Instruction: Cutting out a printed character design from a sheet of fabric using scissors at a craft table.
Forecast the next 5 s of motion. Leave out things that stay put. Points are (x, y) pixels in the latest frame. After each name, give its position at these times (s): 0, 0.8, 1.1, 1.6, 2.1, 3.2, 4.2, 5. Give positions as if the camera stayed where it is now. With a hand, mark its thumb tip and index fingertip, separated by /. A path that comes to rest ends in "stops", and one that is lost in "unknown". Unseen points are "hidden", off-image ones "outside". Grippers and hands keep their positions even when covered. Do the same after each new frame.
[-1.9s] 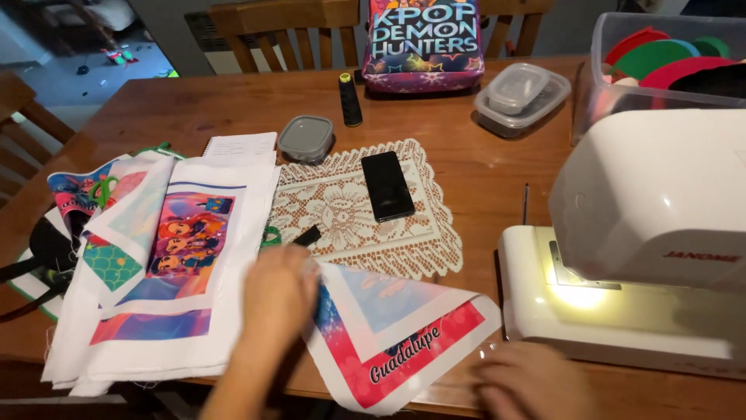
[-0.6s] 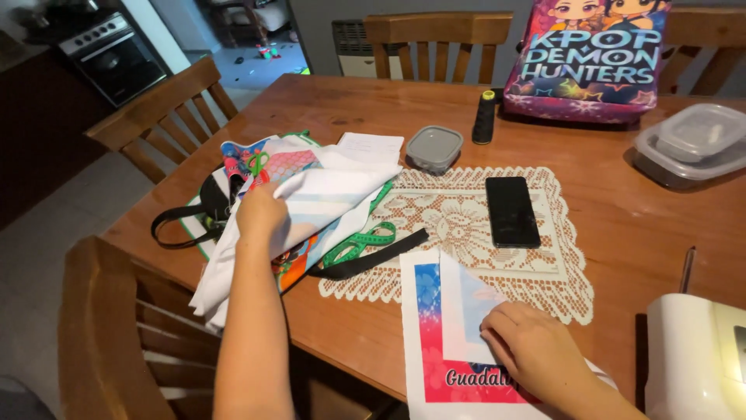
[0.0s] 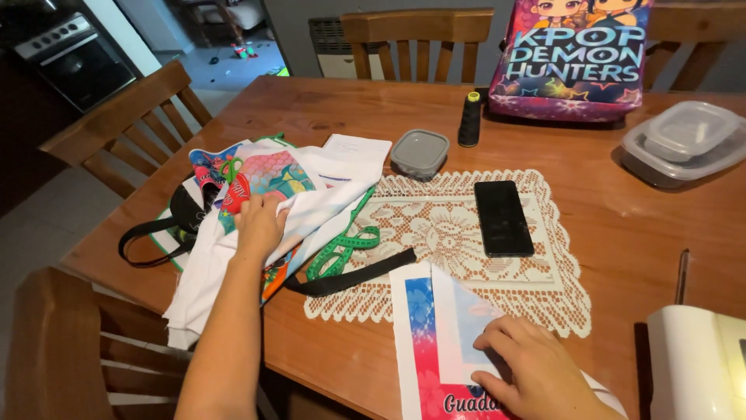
green-handled scissors: (230, 177) (231, 162) (272, 186) (411, 269) (380, 267) (478, 325) (465, 322) hidden
black smartphone: (504, 218) (504, 218) (504, 218) (504, 218) (504, 218) (504, 218) (504, 177) (529, 268)
Stitch 'Guadalupe' printed fabric square: (472, 348) (466, 332) (469, 348) (475, 357) (482, 350) stops
left hand: (285, 210)/(277, 201) (223, 167)/(210, 176) (186, 108)/(193, 103) (397, 275)/(397, 269) (373, 274)/(374, 267) (468, 322)/(455, 315) (491, 255)/(433, 172) (523, 349)/(488, 216)
right hand: (474, 376)/(477, 351) (472, 355)/(477, 351) (489, 352)/(485, 344) (519, 367)/(518, 355) (539, 338)/(532, 310) (510, 282)/(530, 282) (511, 166)/(504, 166) (582, 256)/(504, 242)

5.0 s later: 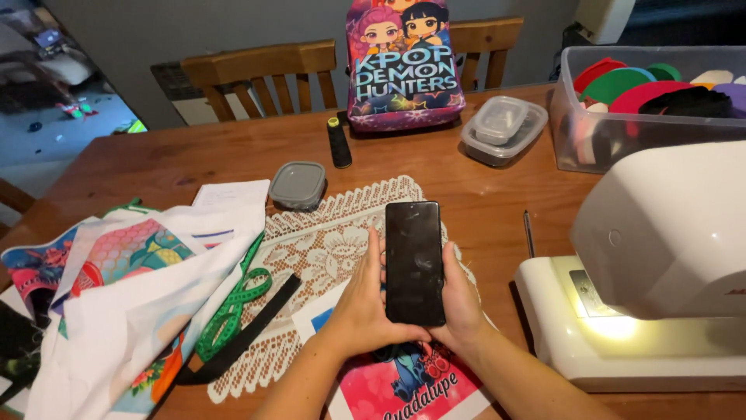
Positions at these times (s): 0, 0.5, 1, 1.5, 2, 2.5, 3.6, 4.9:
black smartphone: (414, 264) (413, 255) (404, 251) (406, 252) (411, 253) (403, 251) (411, 246) (412, 249)
left hand: (428, 337)/(367, 227) (428, 319)/(371, 239) (430, 313)/(367, 241) (433, 312)/(370, 241) (423, 308)/(374, 250) (419, 306)/(365, 242) (423, 310)/(373, 238) (428, 311)/(374, 236)
right hand: (449, 240)/(388, 247) (422, 261)/(426, 229) (424, 278)/(410, 237) (425, 271)/(413, 238) (404, 280)/(417, 238) (401, 288)/(424, 224) (415, 273)/(419, 228) (430, 283)/(411, 246)

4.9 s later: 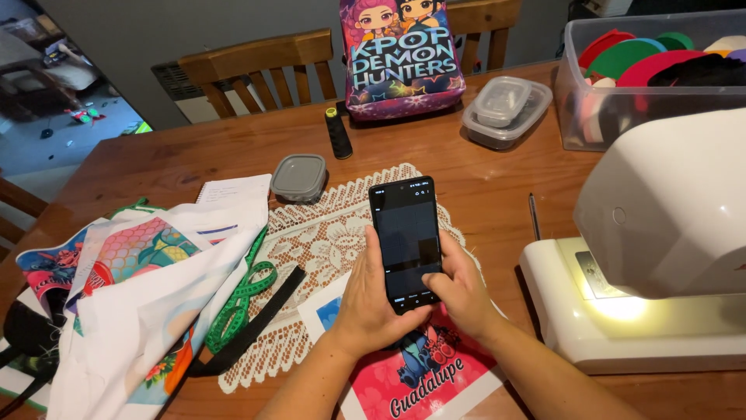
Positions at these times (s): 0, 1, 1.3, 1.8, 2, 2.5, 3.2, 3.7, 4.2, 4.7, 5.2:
black smartphone: (407, 244) (407, 245) (405, 245) (407, 246) (407, 245) (406, 246) (407, 245) (407, 244) (407, 245) (417, 249) (429, 252)
left hand: (428, 305)/(368, 232) (427, 306)/(368, 231) (430, 304)/(369, 232) (432, 305)/(370, 230) (426, 305)/(369, 231) (432, 305)/(370, 231) (430, 306)/(369, 231) (431, 306)/(370, 231) (427, 306)/(369, 232) (431, 303)/(383, 240) (434, 301)/(401, 248)
right hand: (428, 277)/(407, 240) (424, 276)/(408, 237) (422, 263)/(409, 239) (423, 257)/(408, 236) (420, 272)/(408, 239) (423, 258)/(406, 237) (423, 269)/(407, 239) (422, 258)/(407, 234) (419, 273)/(407, 234) (422, 260)/(416, 235) (430, 254)/(422, 233)

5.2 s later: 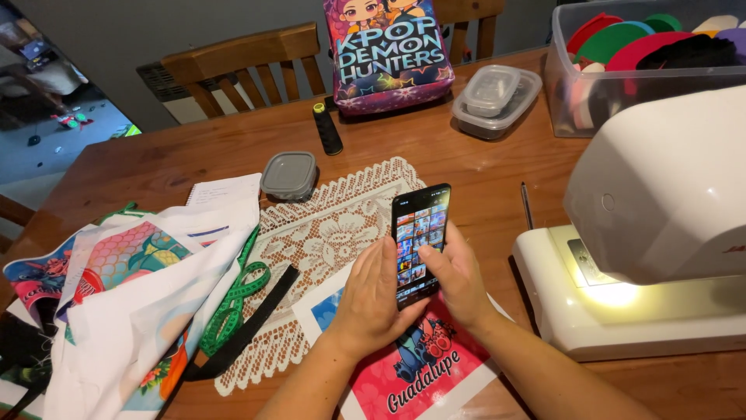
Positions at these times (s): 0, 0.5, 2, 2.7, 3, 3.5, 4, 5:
green-handled scissors: hidden hidden (394, 326) (394, 326) (394, 326) (372, 320) (372, 326) (536, 370)
black smartphone: (420, 245) (414, 244) (378, 229) (367, 224) (283, 187) (285, 174) (287, 176) (290, 185)
left hand: (427, 294)/(391, 243) (428, 296)/(380, 238) (413, 291)/(325, 220) (399, 272)/(327, 210) (320, 206)/(266, 180) (314, 194)/(274, 163) (317, 197)/(269, 176) outside/(368, 395)
right hand: (421, 247)/(412, 226) (424, 245)/(409, 225) (417, 280)/(402, 209) (415, 265)/(436, 209) (445, 338)/(431, 310) (418, 317)/(396, 297) (402, 298)/(398, 297) (553, 371)/(546, 332)

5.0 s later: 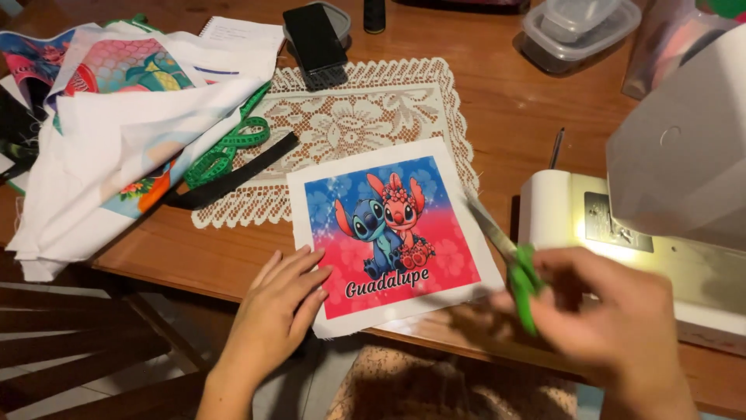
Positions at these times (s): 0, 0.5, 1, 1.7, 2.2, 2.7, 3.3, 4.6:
green-handled scissors: (513, 259) (520, 339) (472, 376) outside outside (416, 419) outside (404, 419)
Stitch 'Guadalupe' printed fabric square: (390, 237) (385, 242) (396, 242) (394, 245) (397, 247) (396, 247) (399, 250) (398, 259)
left hand: (326, 294)/(330, 271) (308, 329)/(311, 329) (376, 352)/(384, 350) (388, 369)/(390, 376) (392, 374)/(390, 384) (392, 373)/(388, 384) (399, 379)/(393, 388) (383, 375)/(380, 384)
right hand: (514, 300)/(524, 265) (513, 377)/(503, 344) unknown

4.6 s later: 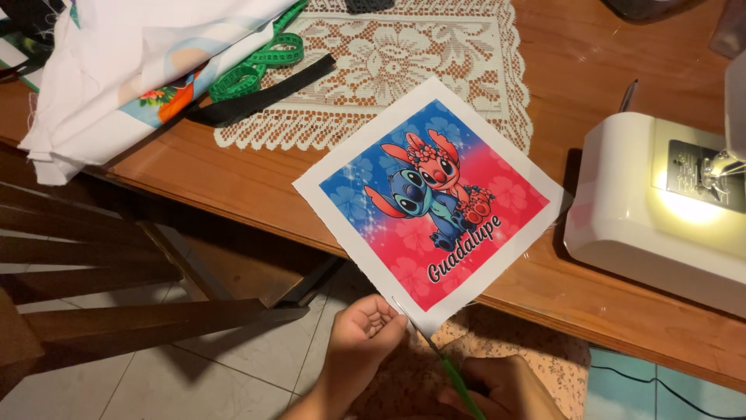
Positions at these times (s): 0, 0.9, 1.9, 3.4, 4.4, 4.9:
green-handled scissors: (439, 354) (437, 351) (431, 352) (425, 346) (420, 341) (411, 337)
Stitch 'Guadalupe' printed fabric square: (431, 204) (433, 212) (432, 217) (435, 220) (438, 224) (438, 226)
right hand: (436, 391)/(459, 403) (434, 389)/(447, 395) (432, 390)/(450, 397) (428, 383)/(459, 392) (422, 380)/(447, 384) (417, 382)/(447, 378)

